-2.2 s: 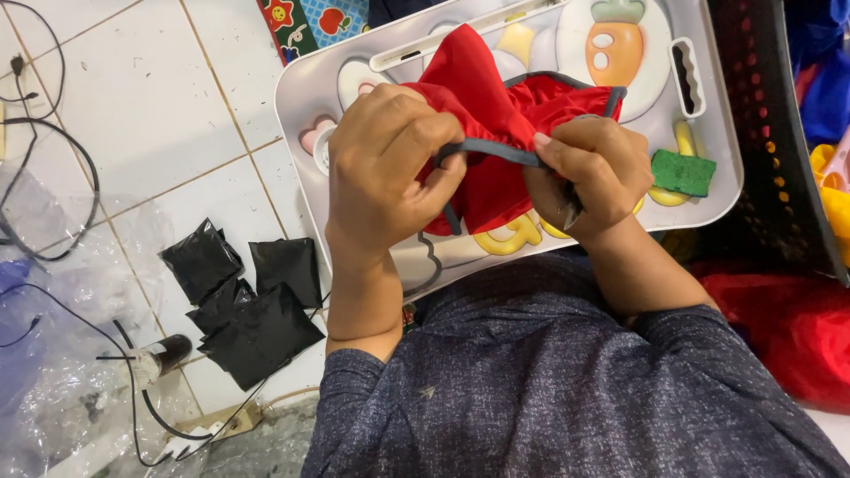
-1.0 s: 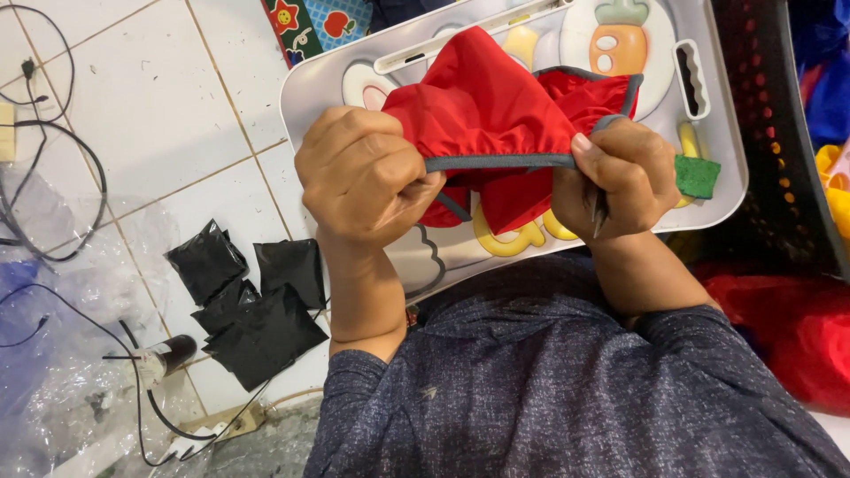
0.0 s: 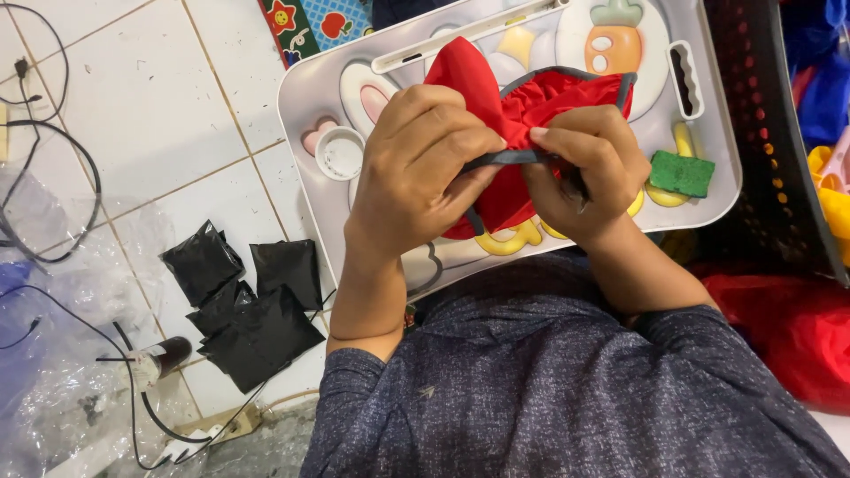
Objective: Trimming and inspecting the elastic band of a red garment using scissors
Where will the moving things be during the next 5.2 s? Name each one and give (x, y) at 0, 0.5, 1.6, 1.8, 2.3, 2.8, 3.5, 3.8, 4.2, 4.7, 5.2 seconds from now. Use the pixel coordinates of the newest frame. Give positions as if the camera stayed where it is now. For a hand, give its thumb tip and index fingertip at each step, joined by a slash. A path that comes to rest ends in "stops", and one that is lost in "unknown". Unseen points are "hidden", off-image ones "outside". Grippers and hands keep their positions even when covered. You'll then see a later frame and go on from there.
black thread snips: (572, 183) hidden (528, 157) (519, 164) (516, 162) (516, 167) (513, 164) (510, 163) (503, 162) (520, 164) (560, 190)
left hand: (504, 158)/(497, 148) (481, 141)/(475, 132) (486, 138)/(480, 145) (485, 139)/(477, 145) (486, 147)/(477, 152) (487, 143)/(475, 155) (488, 137)/(474, 155) (488, 139)/(474, 156) (485, 141)/(473, 154) (484, 145)/(476, 156) (493, 160)/(479, 161)
right hand: (522, 149)/(542, 134) (560, 158)/(567, 98) (519, 165)/(544, 150) (513, 169)/(538, 152) (513, 165)/(532, 157) (508, 174)/(530, 156) (510, 171)/(527, 155) (508, 170)/(529, 155) (504, 168)/(519, 153) (518, 167)/(532, 150) (511, 155)/(534, 141)

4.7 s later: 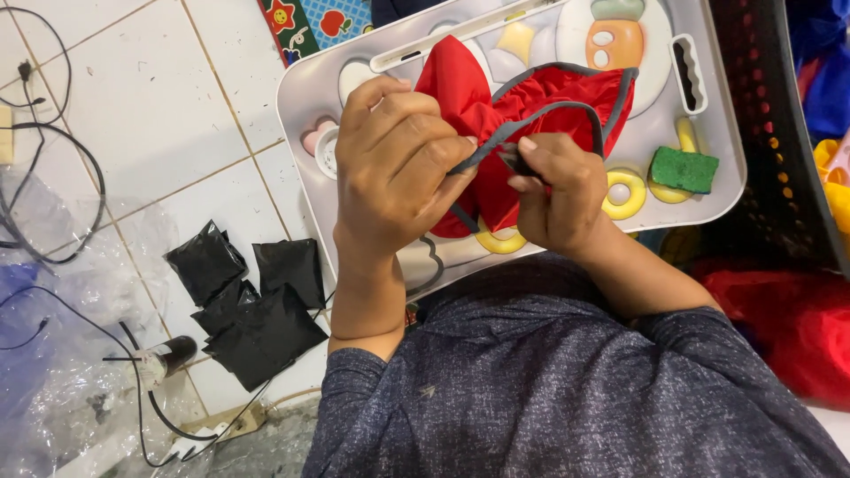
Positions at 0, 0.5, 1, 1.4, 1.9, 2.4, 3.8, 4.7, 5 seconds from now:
red garment with gray elastic trim: (502, 122) (501, 128) (493, 135) (494, 149) (500, 147) (479, 138) (486, 157) (477, 157) (490, 156)
black thread snips: (518, 162) (559, 187) (602, 138) (593, 132) (554, 178) (600, 160) (547, 165) (557, 132) (561, 161)
left hand: (480, 143)/(472, 154) (489, 158)/(475, 159) (431, 126)/(429, 113) (422, 134)/(424, 143) (454, 151)/(451, 154) (352, 123)/(347, 143) (454, 151)/(448, 126) (403, 116)/(405, 125) (468, 142)/(462, 134)
right hand: (516, 164)/(530, 147) (509, 153)/(532, 138) (559, 129)/(560, 128) (551, 133)/(552, 132) (534, 120)/(534, 126) (588, 90)/(592, 114) (509, 133)/(519, 131) (521, 125)/(521, 122) (494, 147)/(521, 114)

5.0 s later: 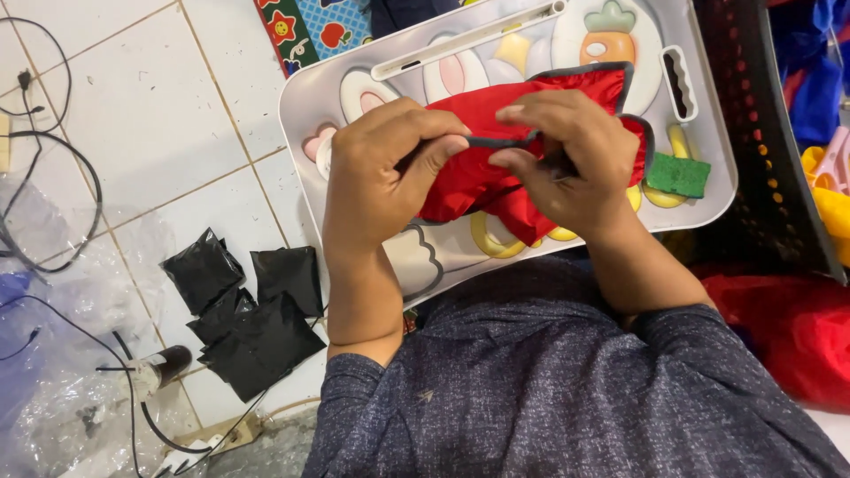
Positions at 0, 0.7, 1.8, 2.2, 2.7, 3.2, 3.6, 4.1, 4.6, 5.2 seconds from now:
red garment with gray elastic trim: (489, 157) (475, 142) (470, 152) (457, 158) (476, 162) (490, 161) (489, 160) (472, 143) (443, 139) (435, 142)
black thread snips: (558, 162) (548, 182) (613, 105) (617, 104) (601, 139) (551, 185) (558, 194) (593, 178) (639, 126) (602, 107)
left hand: (468, 142)/(462, 134) (358, 125)/(355, 154) (353, 139)/(351, 142) (286, 128)/(304, 145) (404, 117)/(420, 91) (481, 145)/(495, 123) (444, 137)/(432, 145) (388, 138)/(377, 137) (325, 127)/(312, 125) (349, 114)/(325, 110)
right hand: (492, 149)/(519, 117) (530, 125)/(549, 138) (569, 91)/(568, 98) (574, 90)/(576, 102) (542, 97)/(566, 74) (494, 173)/(527, 140) (533, 139)/(550, 142) (574, 123)/(592, 132) (627, 86)/(627, 72) (563, 99)/(590, 61)

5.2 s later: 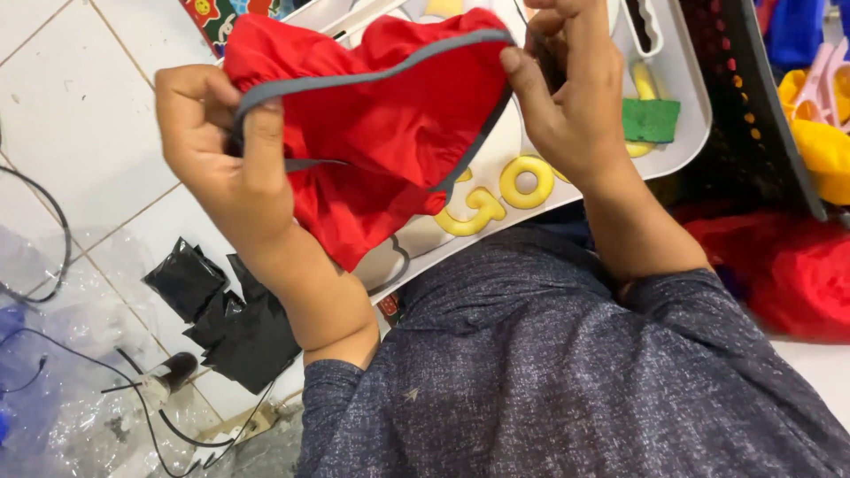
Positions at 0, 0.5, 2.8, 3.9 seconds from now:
red garment with gray elastic trim: (372, 122) (364, 108) (37, 164) (379, 123)
black thread snips: (551, 60) (604, 86) (588, 72) (588, 72)
left hand: (266, 103)/(234, 103) (267, 86)/(228, 71) (64, 177)/(49, 160) (394, 190)/(386, 166)
right hand: (514, 53)/(534, 4) (602, 104)/(605, 70) (479, 57)/(450, 30) (474, 166)/(471, 128)

